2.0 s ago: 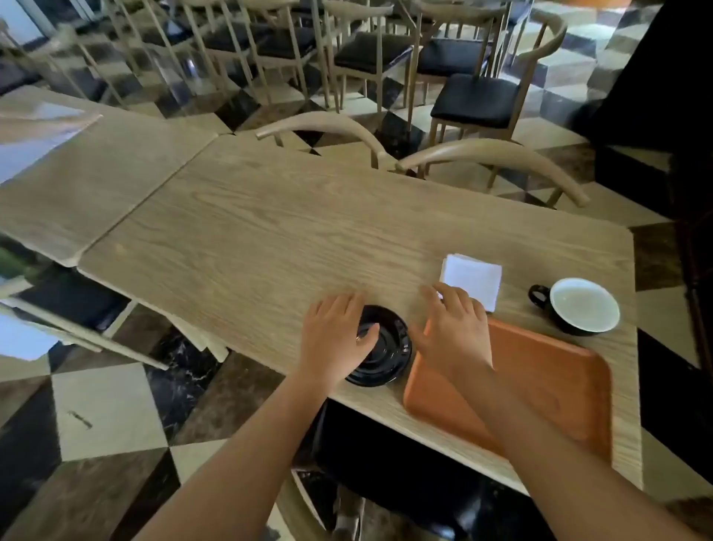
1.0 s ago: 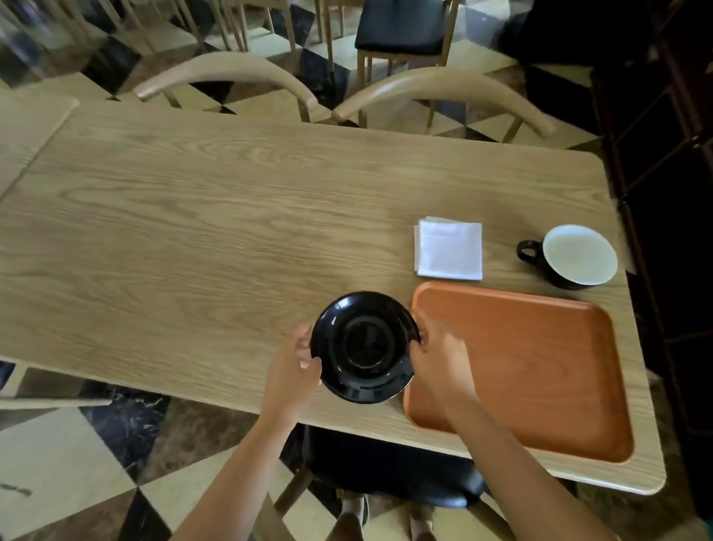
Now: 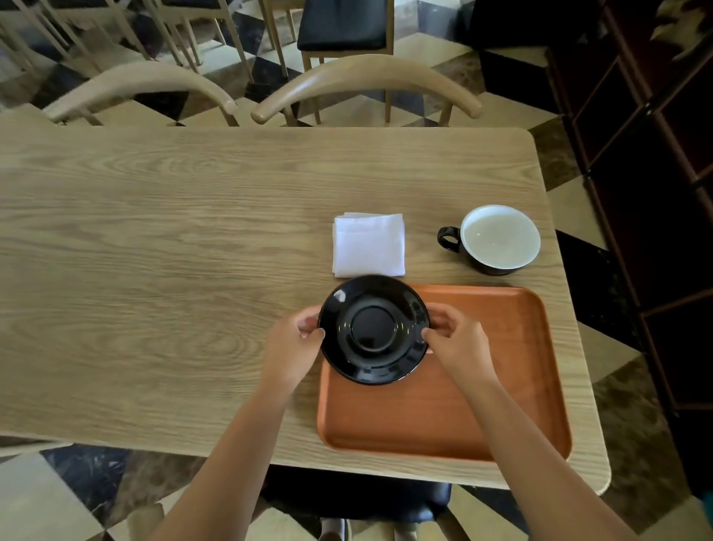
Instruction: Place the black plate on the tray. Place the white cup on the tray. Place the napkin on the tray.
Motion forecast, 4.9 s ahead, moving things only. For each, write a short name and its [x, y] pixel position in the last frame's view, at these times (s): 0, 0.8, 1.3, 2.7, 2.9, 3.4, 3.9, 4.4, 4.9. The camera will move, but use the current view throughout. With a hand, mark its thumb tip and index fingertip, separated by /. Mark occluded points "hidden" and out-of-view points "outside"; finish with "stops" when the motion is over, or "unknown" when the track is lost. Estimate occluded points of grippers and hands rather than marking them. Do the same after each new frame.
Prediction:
black cup with white interior: [499, 240] [499, 240] [498, 240] [511, 303] stops
folded white napkin: [369, 244] [369, 244] [369, 244] [369, 244] [369, 244] [369, 244] [369, 244] [371, 237] [426, 249]
left hand: [319, 331]/[330, 305] [434, 282]/[441, 238] [476, 267]/[470, 237] [487, 338]/[480, 310] [491, 340]/[484, 306] [357, 259]/[360, 227] [342, 258]/[339, 232] [352, 234]/[356, 227] [378, 261]/[391, 243]
right hand: [425, 334]/[416, 309] [521, 277]/[530, 239] [514, 284]/[520, 266] [538, 352]/[542, 330] [539, 354]/[545, 327] [421, 255]/[413, 219] [392, 262]/[379, 238] [394, 257]/[382, 230] [467, 249]/[463, 208]

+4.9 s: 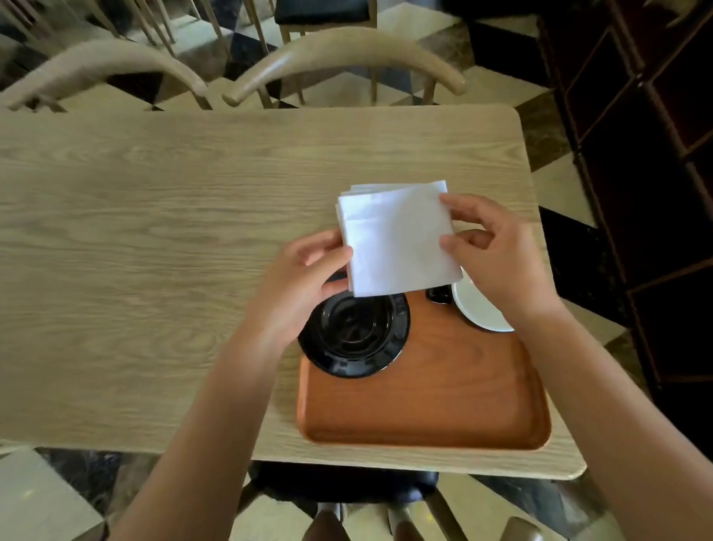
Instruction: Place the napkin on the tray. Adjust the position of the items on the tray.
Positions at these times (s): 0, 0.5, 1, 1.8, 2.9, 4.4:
black saucer plate: [354, 326] [354, 326] [354, 326] [354, 326] [356, 341] [354, 345]
folded white napkin: [399, 239] [490, 387] [477, 389] [481, 397] [486, 402] [486, 402]
left hand: [349, 252]/[362, 233] [439, 405]/[449, 394] [441, 414]/[452, 385] [448, 428]/[453, 387] [346, 437]/[343, 391] [465, 340]/[446, 312]
right hand: [443, 237]/[437, 193] [531, 412]/[532, 372] [519, 409]/[508, 369] [507, 431]/[505, 394] [409, 413]/[396, 384] [495, 340]/[517, 283]

